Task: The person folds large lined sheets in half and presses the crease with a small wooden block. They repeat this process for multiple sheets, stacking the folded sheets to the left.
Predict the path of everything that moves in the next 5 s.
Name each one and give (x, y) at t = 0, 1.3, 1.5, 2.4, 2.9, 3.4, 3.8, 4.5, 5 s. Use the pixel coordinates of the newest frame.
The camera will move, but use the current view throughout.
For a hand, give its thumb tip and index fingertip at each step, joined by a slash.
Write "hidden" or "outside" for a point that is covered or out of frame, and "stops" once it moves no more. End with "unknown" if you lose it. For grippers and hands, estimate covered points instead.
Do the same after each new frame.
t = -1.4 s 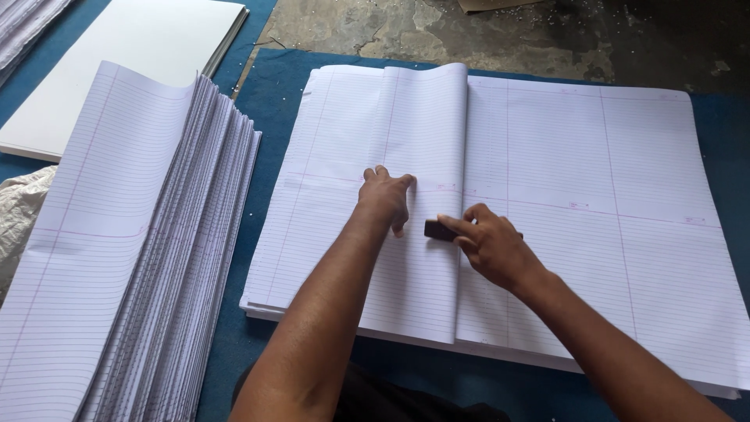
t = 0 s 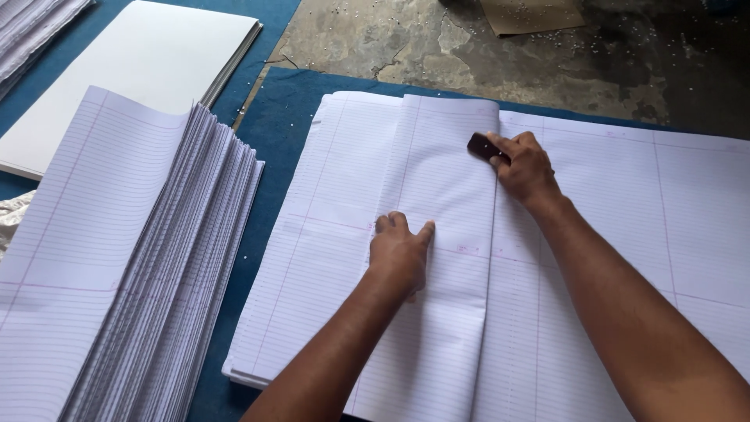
dark wooden block: (492, 151) (491, 190) (487, 220) (480, 385) outside outside (673, 365) outside outside
narrow folded bundle of lined sheets: (439, 249) (439, 244) (439, 243) (435, 243) (433, 244) (431, 242) (427, 234) (421, 235) (416, 240)
left hand: (404, 292)/(431, 219) (410, 292)/(420, 218) (412, 296)/(412, 221) (409, 282)/(391, 250) (403, 276)/(391, 249) (403, 277)/(390, 249) (401, 275)/(388, 248) (424, 279)/(425, 267) (473, 299)/(450, 246)
right hand: (492, 163)/(489, 137) (488, 195)/(482, 167) (485, 219)/(476, 192) (480, 355)/(456, 326) (485, 417)/(457, 388) (496, 417)/(463, 388) (629, 327)/(617, 294) outside outside

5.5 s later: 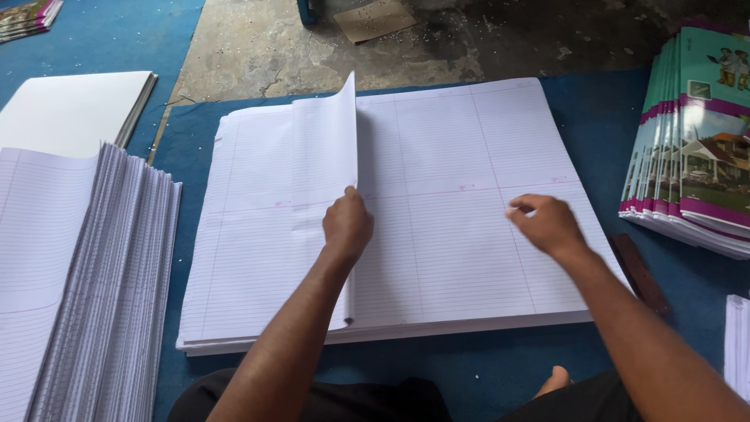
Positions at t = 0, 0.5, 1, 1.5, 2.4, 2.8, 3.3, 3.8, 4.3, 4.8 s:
narrow folded bundle of lined sheets: (328, 205) (395, 177) (392, 206) (383, 211) (172, 196) (50, 258) (54, 299) (53, 303) (22, 304) (22, 304)
left hand: (356, 211)/(350, 199) (376, 162)/(373, 137) (355, 217)/(353, 209) (349, 240)/(337, 218) (115, 227)/(99, 192) outside outside (3, 359)/outside (53, 255)/(28, 229) (252, 220)/(253, 203)
right hand: (508, 213)/(513, 205) (455, 213)/(456, 226) (430, 237)/(433, 236) (410, 253)/(422, 234) (182, 260)/(204, 234) (43, 349)/(82, 291) (30, 397)/(78, 325) (30, 412)/(97, 319) (176, 306)/(150, 260) (330, 257)/(314, 234)

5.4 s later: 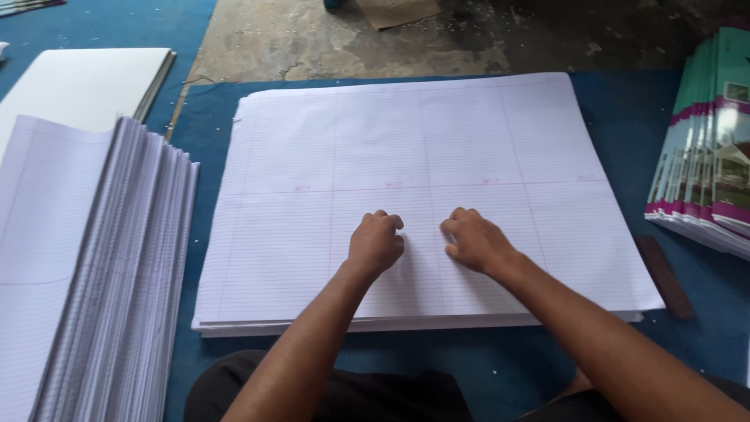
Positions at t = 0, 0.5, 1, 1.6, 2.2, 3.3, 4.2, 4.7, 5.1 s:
left hand: (395, 237)/(400, 228) (457, 244)/(461, 238) (496, 254)/(499, 244) (502, 254)/(503, 238) (536, 249)/(532, 231) (536, 167)/(543, 178) (516, 146)/(531, 159) (566, 151)/(534, 157) (568, 158)/(533, 157)
right hand: (447, 250)/(447, 236) (553, 248)/(553, 224) (615, 260)/(622, 252) (624, 260)/(629, 260) (639, 275)/(638, 289) (618, 307)/(632, 308) (629, 309)/(649, 312) (622, 311)/(649, 313) (621, 310)/(647, 313)

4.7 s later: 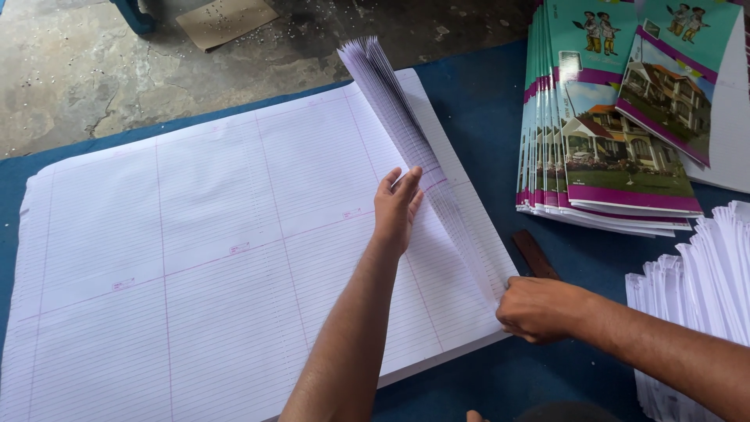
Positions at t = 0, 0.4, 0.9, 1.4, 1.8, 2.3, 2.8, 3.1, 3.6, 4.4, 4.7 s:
left hand: (419, 170)/(399, 172) (424, 175)/(398, 172) (427, 188)/(381, 161) (426, 176)/(425, 176) (426, 179)/(420, 175) (424, 186)/(428, 177) (423, 183)/(431, 190) (423, 182)/(430, 190) (414, 174)/(411, 167) (424, 174)/(427, 177) (448, 185)/(434, 203)
right hand: (507, 330)/(531, 326) (506, 329)/(530, 327) (505, 331)/(530, 328) (506, 331)/(529, 327) (509, 332)/(530, 327) (506, 332)/(526, 326) (506, 333)/(525, 326) (501, 326)/(536, 306) (458, 199)/(467, 201) (479, 213)/(489, 220) (442, 216)/(452, 216)

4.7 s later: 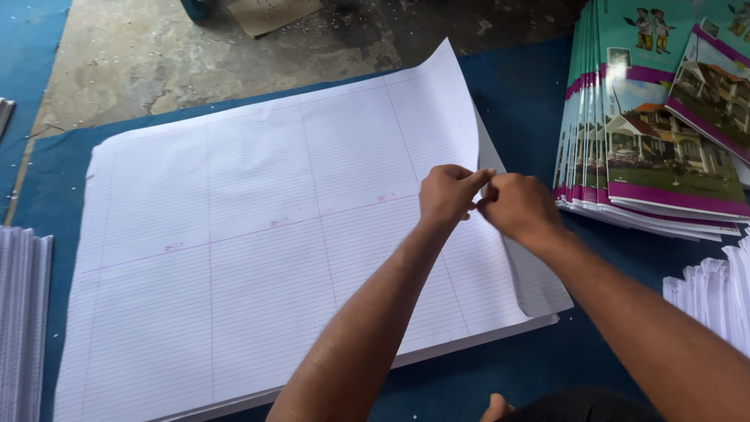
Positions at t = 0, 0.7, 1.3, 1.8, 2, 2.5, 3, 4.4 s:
wide bundle of large lined sheets: (320, 217) (364, 210) (299, 225) (240, 238) (226, 242) (216, 245) (216, 247) (230, 246)
left hand: (491, 173)/(475, 191) (334, 224)/(330, 229) (237, 252)/(231, 255) (152, 272)/(146, 272) (132, 277)/(124, 278) (112, 277)/(108, 281) (112, 280)/(108, 282) (120, 274)/(123, 255)
right hand: (482, 205)/(492, 205) (374, 242)/(383, 211) (344, 256)/(360, 205) (306, 262)/(321, 207) (299, 265)/(314, 209) (290, 267)/(305, 210) (288, 265)/(304, 211) (298, 231)/(307, 186)

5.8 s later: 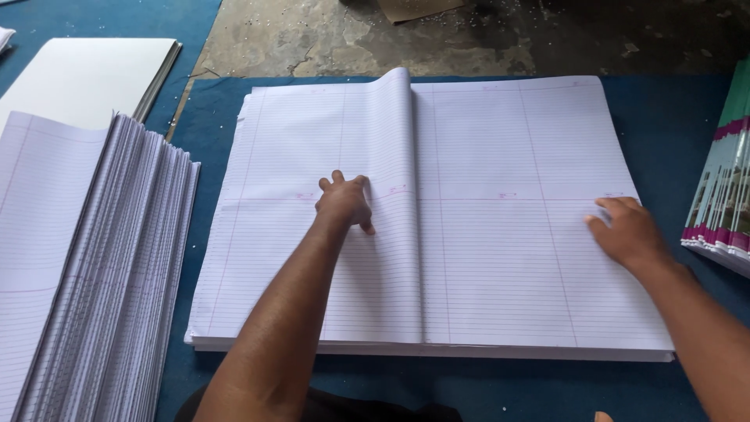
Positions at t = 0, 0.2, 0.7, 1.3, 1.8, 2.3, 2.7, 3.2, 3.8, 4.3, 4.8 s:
dark wooden block: (689, 281) (693, 297) (702, 326) (659, 215) (473, 201) (417, 224) (420, 196) (429, 138) (425, 91) (418, 79) (420, 110)
right hand: (591, 217)/(602, 199) (653, 231)/(666, 218) (688, 293)/(702, 295) (668, 239)/(684, 226) (495, 202)/(477, 188) (429, 229)/(400, 214) (436, 206)/(411, 186) (440, 151)/(425, 129) (436, 108)/(432, 81) (430, 98)/(435, 71) (429, 130)/(423, 103)

